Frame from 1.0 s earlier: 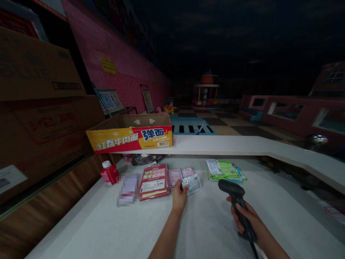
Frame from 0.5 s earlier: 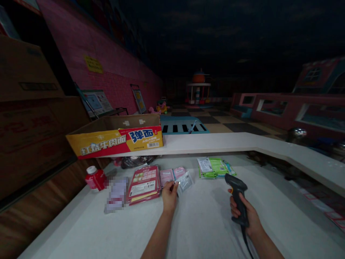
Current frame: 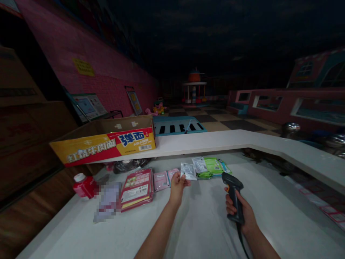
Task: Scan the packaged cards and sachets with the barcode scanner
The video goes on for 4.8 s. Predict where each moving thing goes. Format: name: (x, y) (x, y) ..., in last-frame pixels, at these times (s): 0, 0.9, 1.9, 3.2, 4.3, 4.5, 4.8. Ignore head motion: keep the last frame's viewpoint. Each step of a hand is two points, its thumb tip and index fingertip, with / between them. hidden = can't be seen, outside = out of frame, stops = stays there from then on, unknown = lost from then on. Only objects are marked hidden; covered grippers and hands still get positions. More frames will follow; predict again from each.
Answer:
black barcode scanner: (234, 195) (233, 195) (233, 196) (209, 214) (238, 202) stops
white sachet: (188, 171) (201, 164) stops
pink sachet: (172, 175) (172, 175) (178, 178) (173, 177) (177, 176) (190, 172) (207, 163)
left hand: (186, 175)/(184, 177) (195, 168)/(193, 169) (180, 181)/(174, 177) (172, 184)/(170, 185) (177, 182)/(174, 183) (189, 178)/(187, 179) (208, 166)/(205, 169)
right hand: (234, 191)/(227, 190) (232, 190)/(226, 190) (232, 193)/(225, 192) (202, 215)/(201, 213) (235, 197)/(229, 195) (237, 196)/(230, 195) (236, 194)/(229, 194)

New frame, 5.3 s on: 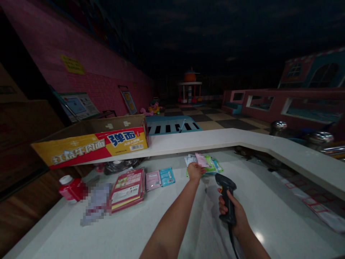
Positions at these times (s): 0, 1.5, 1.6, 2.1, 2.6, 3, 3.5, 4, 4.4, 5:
black barcode scanner: (227, 196) (228, 198) (227, 198) (214, 203) (202, 215) (203, 214) (227, 200) (230, 198) stops
blue sachet: (167, 176) (170, 181) (172, 185) (164, 184) (162, 184) (162, 184) (165, 185) (187, 167) (192, 160) (190, 163)
left hand: (203, 164)/(202, 166) (174, 184)/(168, 180) (172, 183)/(168, 183) (164, 187)/(160, 188) (163, 187)/(160, 189) (163, 187)/(160, 189) (164, 187)/(161, 188) (185, 169)/(181, 172) (190, 162)/(188, 162) (165, 180)/(161, 176)
right hand: (226, 190)/(220, 191) (225, 193)/(220, 192) (225, 193)/(220, 192) (209, 203)/(207, 200) (194, 219)/(195, 214) (196, 217)/(196, 212) (224, 197)/(219, 196) (228, 193)/(223, 193) stops

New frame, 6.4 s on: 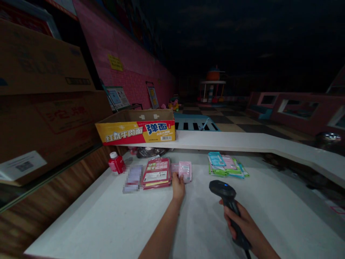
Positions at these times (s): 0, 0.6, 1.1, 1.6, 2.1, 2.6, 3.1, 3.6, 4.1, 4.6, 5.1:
black barcode scanner: (230, 207) (228, 207) (239, 206) (261, 205) (261, 203) (260, 202) (260, 202) (260, 204) (260, 205) (262, 206) (234, 208)
pink sachet: (185, 171) (185, 171) (186, 171) (191, 169) (224, 160) stops
pink sachet: (175, 169) (175, 169) (175, 169) (175, 169) (175, 169) (175, 169) (175, 169) (175, 169) (178, 169) (186, 173) hidden
left hand: (181, 175)/(181, 175) (181, 175)/(180, 176) (182, 174)/(181, 175) (189, 171)/(185, 176) (222, 160)/(219, 161) (221, 159)/(221, 161) (225, 169)/(226, 163) (190, 170)/(184, 165) (179, 175)/(179, 170) (186, 180)/(181, 172) unknown
right hand: (223, 204)/(221, 203) (220, 206)/(219, 205) (235, 201)/(230, 200) (260, 199)/(254, 199) (260, 196)/(252, 198) (259, 195)/(251, 196) (259, 195)/(251, 197) (258, 199)/(254, 199) (259, 199)/(254, 199) (258, 200)/(253, 200) (228, 206)/(224, 201)

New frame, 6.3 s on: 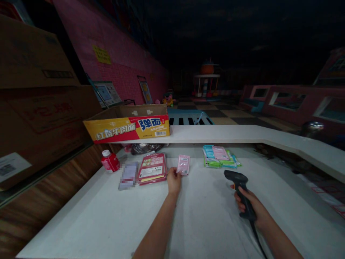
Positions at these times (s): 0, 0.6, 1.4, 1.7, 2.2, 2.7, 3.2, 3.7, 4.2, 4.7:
black barcode scanner: (241, 192) (247, 189) (246, 189) (246, 190) (247, 192) (246, 193) (247, 193) (248, 194) (246, 193) (242, 193)
pink sachet: (183, 165) (209, 152) (213, 150) stops
red packaged card: (152, 167) (152, 167) (152, 167) (152, 167) (152, 167) (152, 167) (153, 169) (158, 172) (181, 164) (181, 165)
left hand: (181, 171)/(179, 171) (207, 154)/(203, 156) (213, 158)/(212, 153) (211, 160)/(210, 153) (180, 163)/(179, 157) (153, 174)/(142, 171) (147, 178)/(138, 175) (155, 186)/(150, 182) (176, 182)/(173, 178) (176, 179)/(174, 176)
right hand: (237, 187)/(233, 188) (247, 184)/(239, 185) (245, 184)/(238, 184) (246, 184)/(238, 184) (245, 188)/(241, 187) (244, 190)/(239, 187) (243, 190)/(240, 188) (244, 190)/(240, 188) (243, 189)/(239, 187) (238, 190)/(235, 189)

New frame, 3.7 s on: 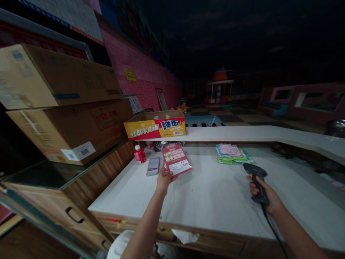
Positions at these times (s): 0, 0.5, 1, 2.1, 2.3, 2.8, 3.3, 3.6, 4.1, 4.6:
black barcode scanner: (258, 181) (256, 180) (251, 180) (234, 182) (239, 175) (245, 174) (246, 173) (245, 173) (245, 176) (246, 177)
red packaged card: (177, 160) (196, 155) (195, 157) (195, 157) (199, 160) (204, 162) (212, 157) stops
left hand: (175, 170)/(171, 167) (191, 167)/(189, 166) (192, 168)/(190, 166) (192, 169)/(190, 166) (193, 168)/(191, 167) (199, 171)/(197, 166) (208, 168)/(208, 162) (207, 167)/(206, 161) (176, 161)/(169, 157) (173, 164)/(163, 163)
right hand: (253, 177)/(250, 177) (252, 176)/(249, 176) (246, 176)/(245, 177) (229, 180)/(227, 179) (238, 172)/(233, 173) (243, 170)/(239, 170) (245, 168)/(240, 169) (245, 169)/(239, 169) (243, 172)/(239, 172) (243, 174)/(240, 173)

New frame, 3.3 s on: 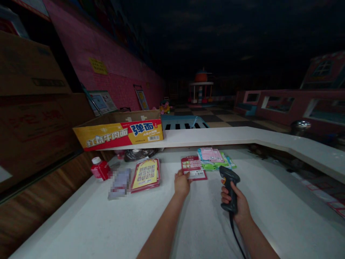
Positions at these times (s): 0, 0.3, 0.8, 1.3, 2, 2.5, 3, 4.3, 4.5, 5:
black barcode scanner: (230, 186) (229, 187) (230, 190) (230, 191) (229, 191) (218, 197) (219, 200) (219, 198) stops
yellow packaged card: (146, 174) (146, 174) (146, 174) (146, 175) (158, 166) (173, 166) (173, 167) (177, 174) (175, 173) (172, 172)
left hand: (190, 181)/(190, 173) (189, 180)/(187, 172) (150, 177)/(142, 173) (146, 182)/(133, 181) (156, 175)/(153, 174) (171, 178)/(171, 177) (170, 180)/(170, 177) (187, 185)/(187, 179) (183, 183)/(180, 178) (186, 183)/(181, 174)
right hand: (229, 182)/(224, 182) (229, 182)/(223, 182) (228, 187)/(224, 186) (228, 188)/(224, 186) (226, 187)/(222, 186) (215, 195)/(210, 192) (214, 200)/(211, 197) (216, 195)/(212, 194) stops

